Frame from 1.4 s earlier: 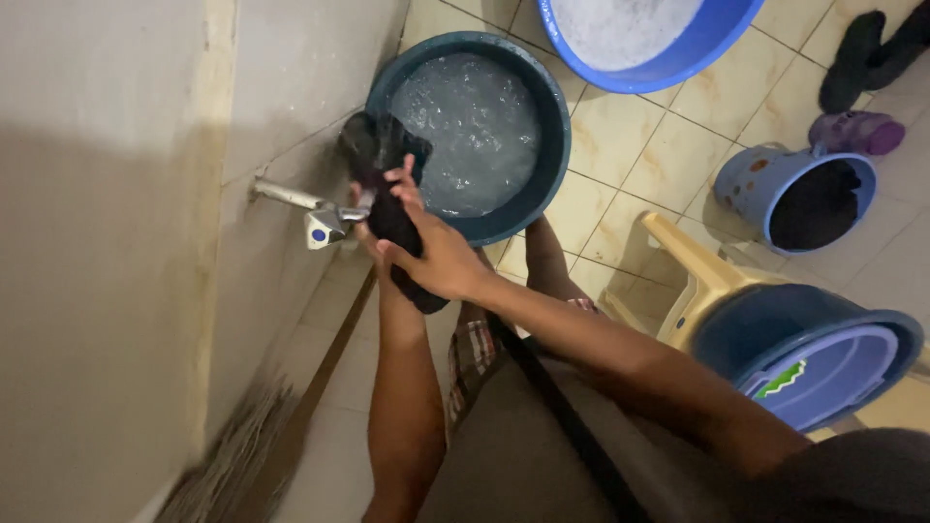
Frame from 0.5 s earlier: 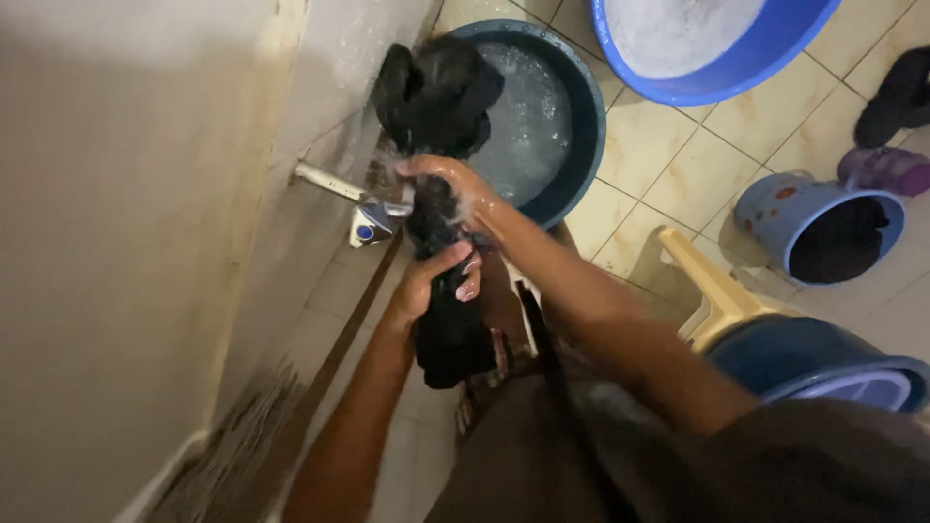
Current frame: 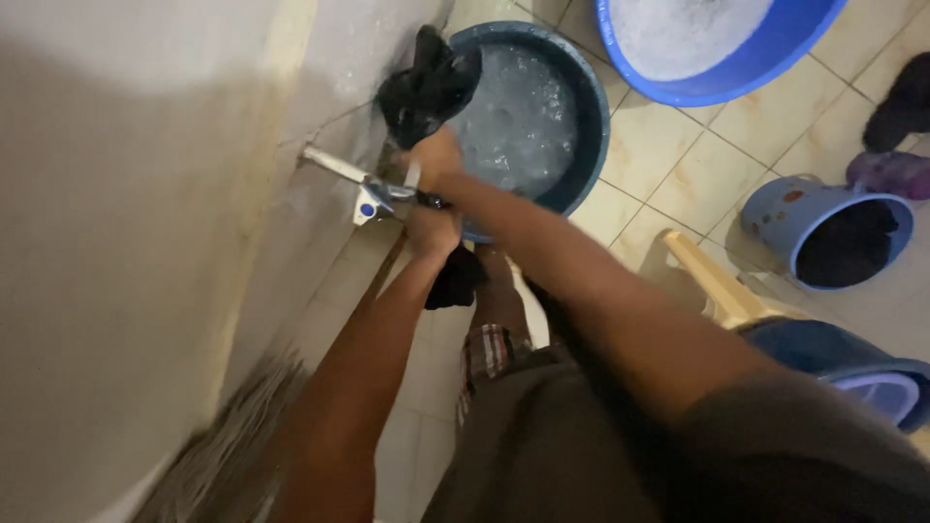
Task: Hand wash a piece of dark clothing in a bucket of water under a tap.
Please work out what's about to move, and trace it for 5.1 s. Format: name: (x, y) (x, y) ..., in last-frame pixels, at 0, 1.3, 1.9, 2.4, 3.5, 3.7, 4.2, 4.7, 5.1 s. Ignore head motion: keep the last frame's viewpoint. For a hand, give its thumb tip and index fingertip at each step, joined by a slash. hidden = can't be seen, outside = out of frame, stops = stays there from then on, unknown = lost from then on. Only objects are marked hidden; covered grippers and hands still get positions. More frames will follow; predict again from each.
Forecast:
black garment: (434, 189) (415, 236) (434, 211) (428, 213) (443, 228) (445, 226) (483, 154) (469, 121) (455, 152)
left hand: (466, 201)/(445, 197) (377, 249)/(419, 220) (471, 224)/(468, 226) (441, 218)/(447, 207) (484, 225)/(446, 196) (477, 227)/(435, 196) (472, 198)/(457, 147) (479, 173)/(466, 128) (446, 164)/(416, 131)
right hand: (394, 156)/(415, 138) (446, 143)/(389, 165) (389, 167)/(406, 131) (378, 157)/(382, 87) (401, 179)/(399, 170) (399, 150)/(414, 145) (466, 150)/(479, 142) (476, 94)/(452, 103) (434, 129)/(469, 132)

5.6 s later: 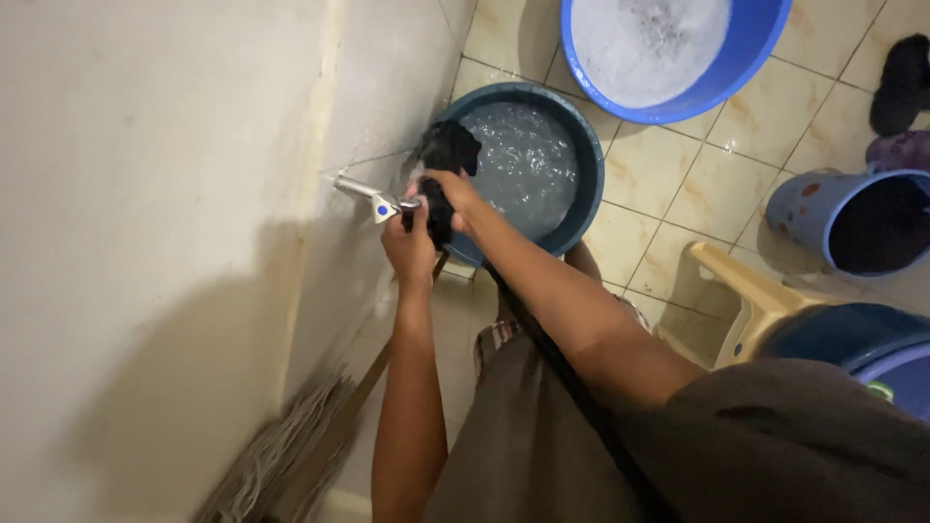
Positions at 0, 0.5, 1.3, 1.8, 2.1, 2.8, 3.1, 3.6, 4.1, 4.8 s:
black garment: (439, 186) (416, 210) (383, 205) (407, 212) (427, 203) (438, 211) (452, 217) (439, 216) (436, 213) (439, 222)
left hand: (423, 199)/(417, 190) (371, 226)/(410, 222) (330, 211)/(345, 186) (392, 192)/(412, 201) (432, 224)/(420, 227) (399, 217)/(405, 211) (420, 184)/(426, 171) (404, 230)/(410, 219) (411, 214)/(443, 208) (396, 257)/(443, 225)
right hand: (422, 168)/(421, 171) (378, 245)/(380, 208) (427, 221)/(418, 216) (409, 189)/(402, 215) (397, 184)/(396, 193) (423, 183)/(418, 195) (446, 197)/(435, 202) (411, 206)/(442, 192) (413, 261)/(414, 213) (448, 216)/(432, 221)

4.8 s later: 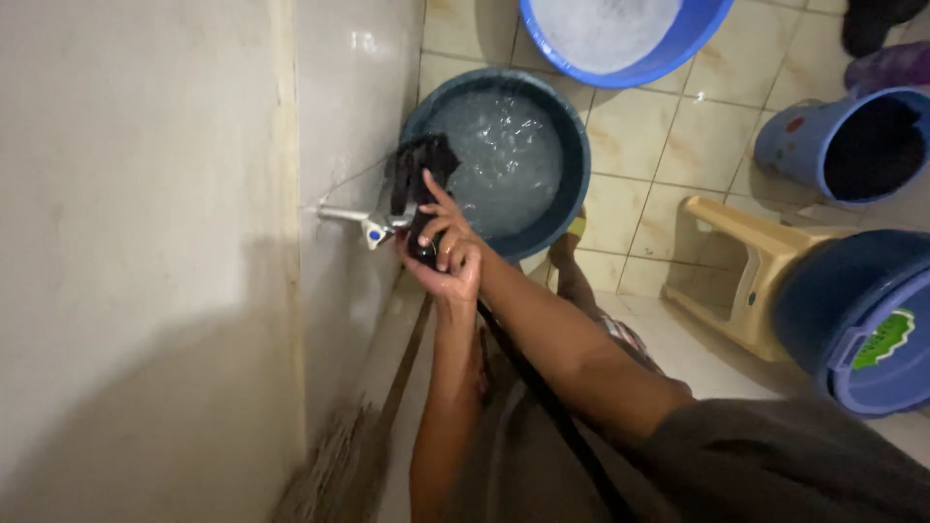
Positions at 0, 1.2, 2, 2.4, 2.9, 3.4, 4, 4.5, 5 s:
black garment: (420, 196) (411, 225) (421, 254) (427, 237) (425, 252) (418, 262) (435, 237) (415, 260) (422, 243)
left hand: (381, 236)/(424, 193) (373, 230)/(398, 208) (389, 295)/(421, 239) (464, 251)/(472, 250) (442, 264)/(454, 254) (381, 236)/(415, 197) (461, 229)/(468, 243) (396, 246)/(421, 236) (417, 261)/(447, 232)
right hand: (428, 192)/(413, 200) (388, 264)/(413, 205) (397, 188)/(377, 199) (388, 211)/(392, 182) (394, 214)/(421, 153) (469, 193)/(454, 223) (390, 203)/(385, 163) (381, 235)/(374, 187) (405, 201)/(374, 167)

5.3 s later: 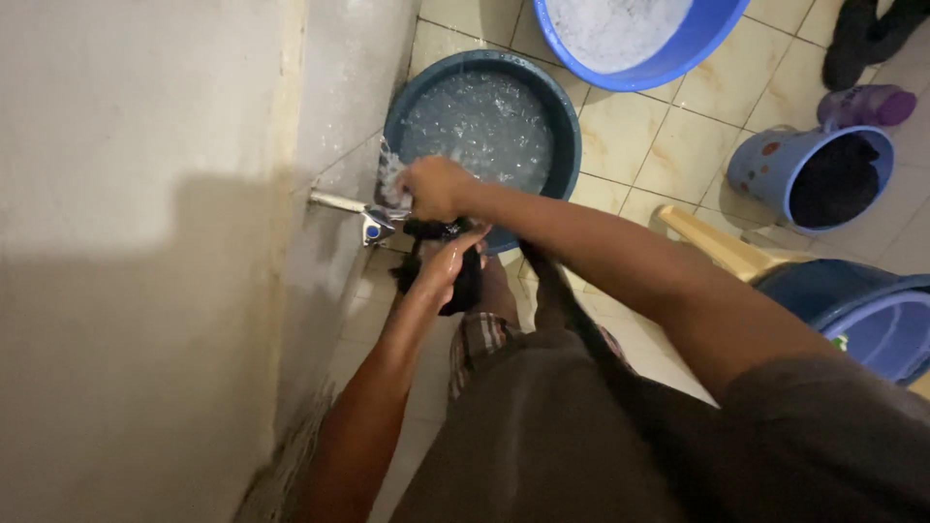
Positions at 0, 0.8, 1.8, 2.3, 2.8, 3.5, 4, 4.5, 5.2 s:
black garment: (440, 240) (449, 180) (412, 175) (438, 183) (454, 199) (483, 203) (483, 170) (413, 189) (438, 154)
left hand: (481, 228)/(479, 248) (466, 203)/(451, 178) (362, 210)/(376, 196) (391, 155)/(425, 162) (427, 140)/(434, 145) (443, 172)/(441, 156) (488, 190)/(465, 161) (450, 216)/(398, 180) (455, 178)/(417, 143)
right hand: (415, 211)/(400, 199) (475, 140)/(458, 125) (379, 173)/(394, 181) (419, 247)/(445, 171) (493, 276)/(477, 200) (532, 249)/(486, 194) (501, 180)/(513, 180) (391, 137)/(385, 156) (417, 145)/(410, 150)

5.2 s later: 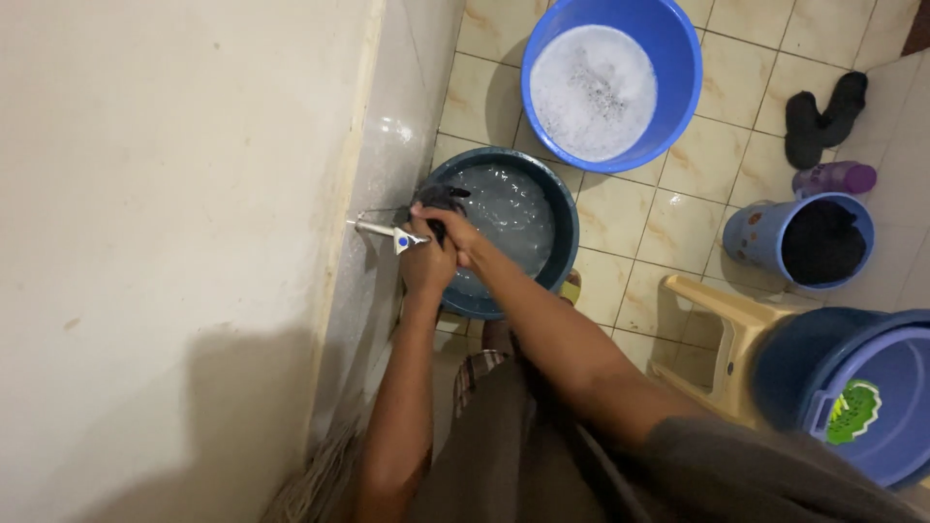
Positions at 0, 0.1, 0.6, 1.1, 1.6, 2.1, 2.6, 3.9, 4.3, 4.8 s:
black garment: (434, 215) (442, 217) (431, 248) (425, 219) (401, 216) (397, 213) hidden (421, 265) (413, 254) (408, 216)
metal tap handle with blue dot: (403, 241) (403, 241) (403, 241) (403, 241) (403, 241) (403, 241) (363, 215) (348, 217) (264, 245) (264, 245)
left hand: (450, 234)/(417, 208) (446, 243)/(422, 231) (386, 240)/(424, 243) (387, 232)/(406, 218) (374, 233)/(380, 210) (382, 208)/(382, 203) (377, 208)/(385, 185) (391, 236)/(405, 216) (391, 263)/(406, 240) (441, 281)/(448, 271)
right hand: (417, 207)/(412, 213) (410, 216)/(409, 220) (402, 266)/(411, 222) (424, 249)/(428, 218) (431, 200)/(411, 217) (408, 211)/(393, 224) (375, 233)/(335, 223) (357, 218)/(356, 212) (416, 268)/(421, 252) (379, 208)/(366, 198)

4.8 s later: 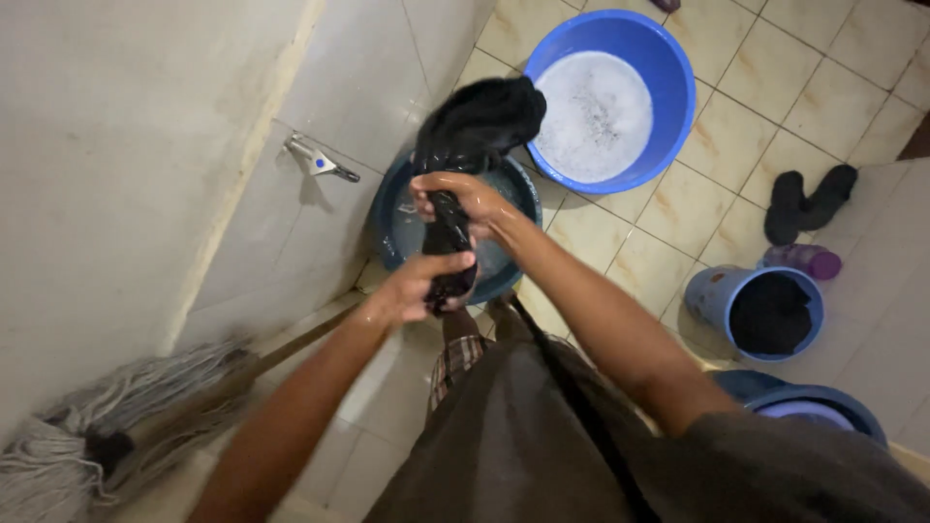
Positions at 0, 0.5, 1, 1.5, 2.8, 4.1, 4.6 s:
black garment: (452, 189) (453, 170) (445, 219) (456, 219) (479, 212) (469, 195) (468, 184)
left hand: (467, 258)/(472, 253) (470, 222)/(454, 222) (456, 210)/(469, 210) (443, 258)/(482, 253) (495, 219)/(502, 219) (498, 226)/(513, 224) (488, 200)/(460, 202)
right hand: (426, 173)/(415, 160) (421, 178)/(442, 172) (483, 159)/(444, 197) (460, 183)/(435, 165) (463, 190)/(467, 196) (435, 137)/(438, 151) (425, 165)/(449, 167)

